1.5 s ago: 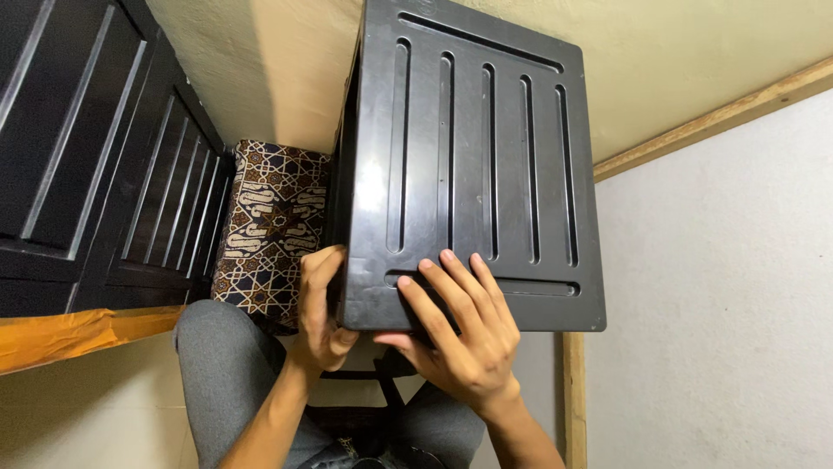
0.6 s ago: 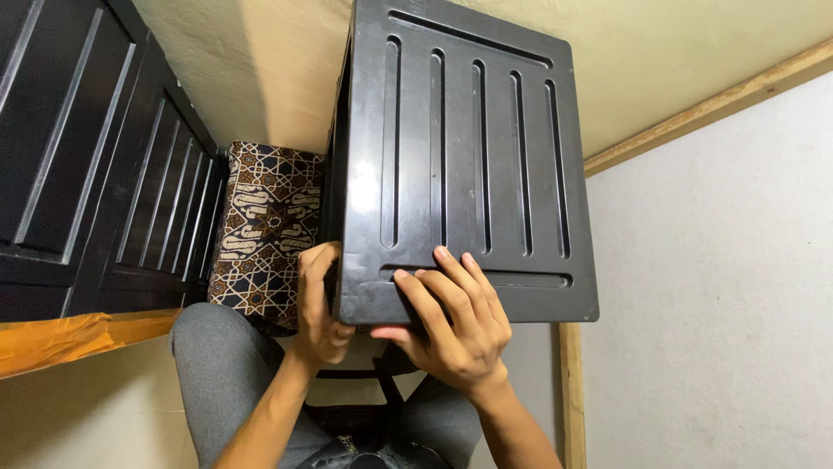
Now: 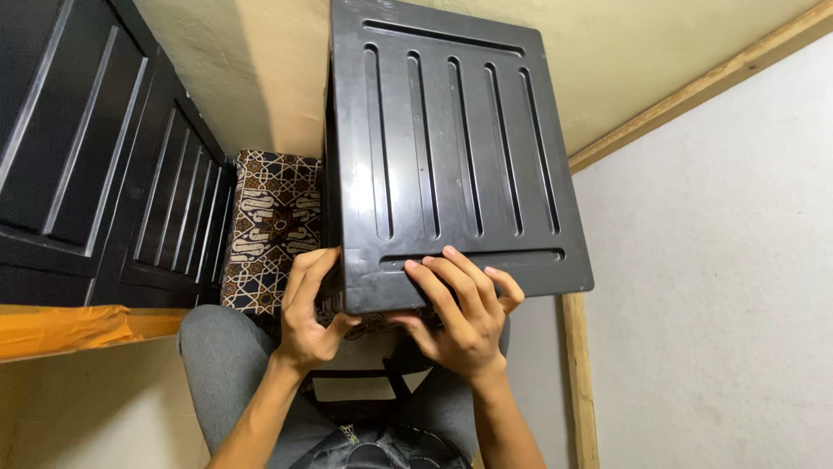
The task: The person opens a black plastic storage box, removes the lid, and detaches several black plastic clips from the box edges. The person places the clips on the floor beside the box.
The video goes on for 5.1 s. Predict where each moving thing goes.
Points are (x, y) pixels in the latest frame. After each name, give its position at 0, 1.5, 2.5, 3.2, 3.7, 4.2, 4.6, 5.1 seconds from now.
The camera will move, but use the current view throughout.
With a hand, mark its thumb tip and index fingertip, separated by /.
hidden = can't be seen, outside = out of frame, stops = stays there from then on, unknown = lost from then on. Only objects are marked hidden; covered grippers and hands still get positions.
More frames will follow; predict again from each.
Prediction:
black grooved plastic lid: (452, 150) (431, 180) (436, 164) (394, 144) (398, 137) (405, 123) (384, 126) (385, 127)
grey and black plastic drawer box: (329, 208) (354, 274) (379, 281) (396, 283) (383, 274) (310, 262) (356, 262) (352, 264)
left hand: (361, 318)/(334, 252) (310, 176)/(249, 105) (296, 212)/(269, 182) (297, 275)/(257, 280) (249, 267)/(221, 238) (258, 236)/(237, 189) (318, 264)/(237, 215) (315, 270)/(284, 216)
right hand: (389, 312)/(413, 264) (403, 369)/(510, 339) (482, 340)/(566, 298) (507, 281)/(545, 241) (492, 283)/(534, 262) (333, 271)/(319, 223) (218, 215)/(208, 197) (182, 224)/(217, 219)

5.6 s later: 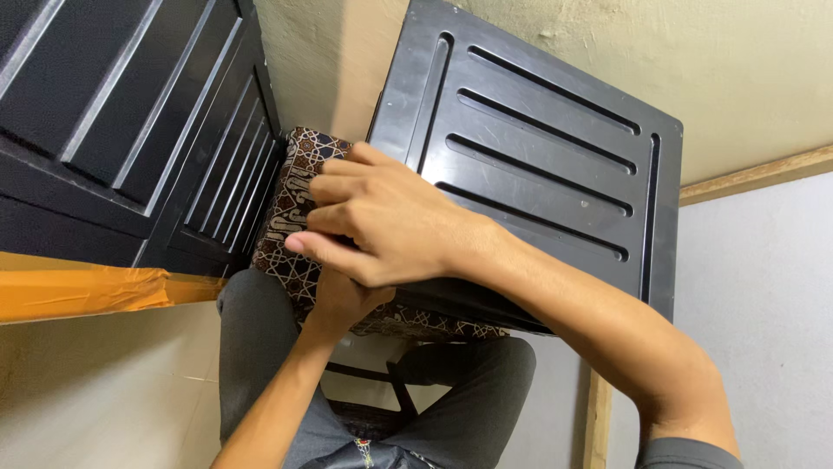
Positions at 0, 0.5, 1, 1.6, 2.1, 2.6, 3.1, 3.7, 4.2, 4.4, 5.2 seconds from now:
black grooved plastic lid: (521, 167) (523, 168) (523, 168) (529, 162) (527, 157) (510, 153) (493, 150) (510, 151) (498, 155) (496, 154) (518, 136)
grey and black plastic drawer box: (449, 302) (449, 303) (450, 306) (460, 300) (467, 291) (462, 292) (467, 298) (486, 306) (481, 311) (482, 312) (491, 312)
left hand: (401, 279)/(375, 228) (397, 286)/(368, 227) (397, 285)/(376, 230) (394, 272)/(364, 220) (387, 250)/(359, 217) (384, 252)/(352, 215) (451, 318)/(448, 295) (485, 279)/(502, 265) (455, 267)/(475, 264) (452, 263)/(473, 260) (472, 268)/(481, 238)
right hand: (298, 252)/(322, 235) (309, 257)/(326, 245) (294, 250)/(328, 242) (310, 237)/(330, 209) (635, 300)/(690, 274) (557, 311)/(608, 299) (542, 308)/(609, 299) (539, 310)/(597, 302) (530, 318)/(581, 312) (528, 318)/(582, 307) (536, 324)/(589, 309)

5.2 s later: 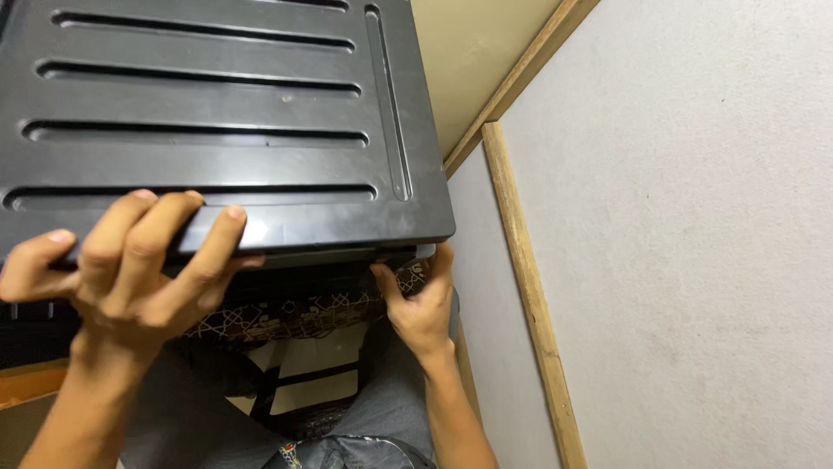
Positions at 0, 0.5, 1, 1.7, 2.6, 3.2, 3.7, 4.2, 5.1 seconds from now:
black grooved plastic lid: (195, 91) (194, 118) (254, 107) (281, 125) (257, 138) (242, 142) (226, 145) (253, 151) (305, 125)
grey and black plastic drawer box: (312, 276) (315, 280) (284, 271) (278, 269) (277, 283) (241, 273) (252, 297) (288, 343) (327, 306)
left hand: (244, 243)/(223, 210) (259, 271)/(235, 240) (199, 289)/(121, 277) (177, 256)/(147, 232) (280, 300)/(228, 262) (352, 351)/(271, 297) (337, 342)/(280, 305) (312, 353)/(250, 307) (240, 318)/(229, 294)
right hand: (376, 267)/(416, 229) (375, 268)/(416, 231) (381, 273)/(412, 241) (382, 294)/(396, 276) (358, 321)/(368, 304) (430, 257)/(434, 240) (428, 172)/(415, 165) (451, 211)/(431, 201) (440, 280)/(427, 256)

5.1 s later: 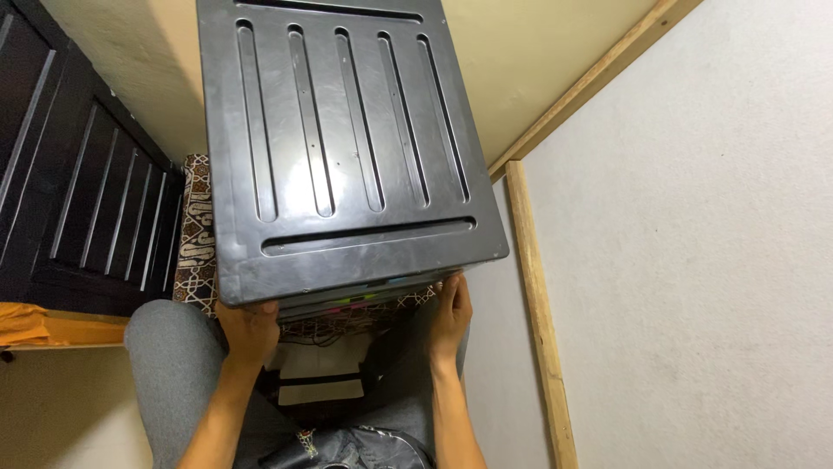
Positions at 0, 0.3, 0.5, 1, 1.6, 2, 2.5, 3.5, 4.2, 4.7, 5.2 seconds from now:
black grooved plastic lid: (349, 130) (343, 127) (331, 123) (326, 129) (328, 127) (329, 124) (323, 117) (333, 123) (326, 116) (329, 87) (328, 113)
grey and black plastic drawer box: (351, 296) (341, 292) (327, 288) (332, 295) (333, 294) (335, 293) (334, 293) (390, 288) (376, 293) (340, 272) (371, 284)
left hand: (272, 300)/(260, 278) (244, 277)/(237, 265) (223, 266)/(208, 256) (262, 287)/(174, 233) (254, 282)/(204, 235) (273, 290)/(223, 244) (283, 291)/(230, 243) (379, 299)/(362, 230) (388, 283)/(364, 215) (387, 245)/(324, 176) (395, 280)/(366, 224)
right hand: (456, 280)/(443, 258) (436, 289)/(435, 271) (423, 288)/(420, 277) (458, 287)/(473, 246) (455, 278)/(464, 244) (454, 282)/(467, 241) (463, 275)/(472, 239) (443, 289)/(458, 239) (427, 283)/(420, 249) (424, 282)/(432, 234) (431, 266)/(422, 243)

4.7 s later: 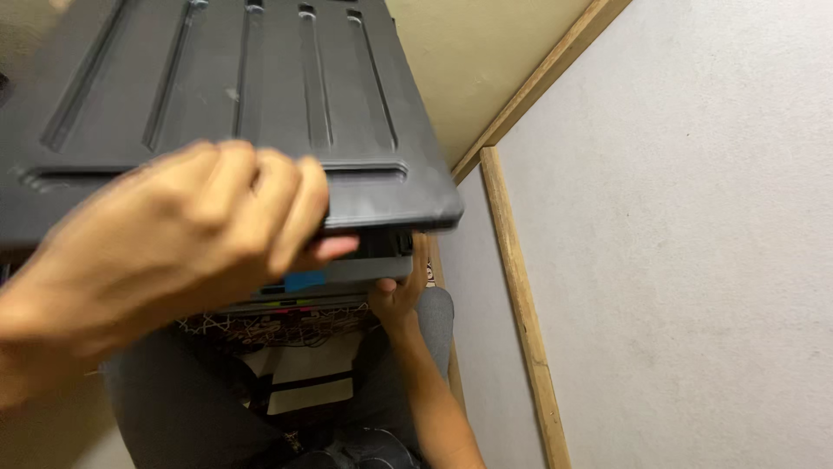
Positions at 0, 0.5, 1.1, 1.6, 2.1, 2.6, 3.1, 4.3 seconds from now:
black grooved plastic lid: (228, 91) (246, 119) (244, 132) (231, 125) (239, 114) (235, 105) (344, 252) (499, 293)
grey and black plastic drawer box: (299, 280) (339, 290) (298, 302) hidden hidden hidden (313, 145) (313, 145)
left hand: (316, 250)/(240, 185) (337, 286)/(302, 230) (137, 226)/(62, 196) (109, 287)/(101, 218) (119, 281)/(106, 209) (118, 318)/(75, 241) (225, 409)/(196, 313) (374, 349)/(370, 299)
right hand: (384, 285)/(397, 235) (392, 268)/(390, 245) (423, 259)/(417, 200) (422, 241)/(403, 196) (421, 241)/(404, 192) (415, 267)/(428, 204) (464, 317)/(458, 290) (575, 380)/(574, 350)

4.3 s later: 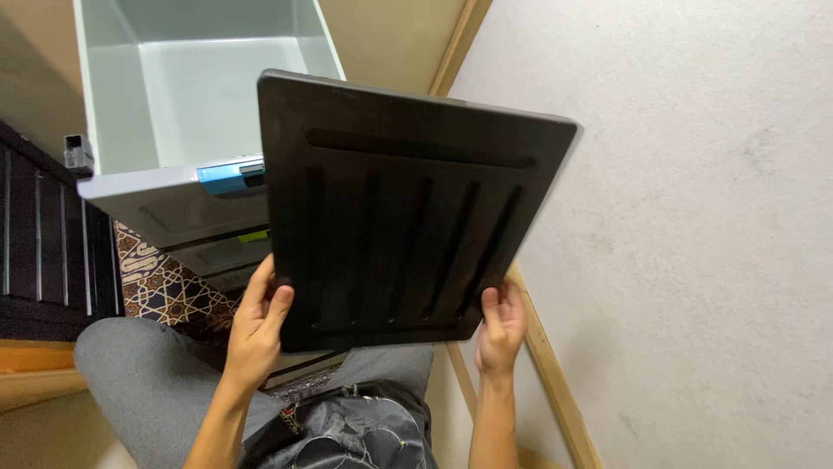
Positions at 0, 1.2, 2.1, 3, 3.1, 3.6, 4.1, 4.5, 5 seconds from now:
black grooved plastic lid: (401, 224) (485, 261) (68, 372) outside outside outside (3, 242) outside (29, 235)
left hand: (291, 289)/(285, 250) (392, 267)/(388, 228) (17, 468)/(8, 464) outside (8, 377)/outside (50, 312)/(28, 306) (80, 306)/(67, 305) (77, 313)/(65, 315) (139, 313)/(107, 291)
right hand: (489, 289)/(489, 268) (563, 288)/(568, 259) (261, 309)/(274, 251) (61, 440)/(9, 371) (72, 408)/(21, 350) (97, 333)/(57, 295) (125, 317)/(84, 285) (103, 321)/(80, 287) (258, 307)/(269, 310)

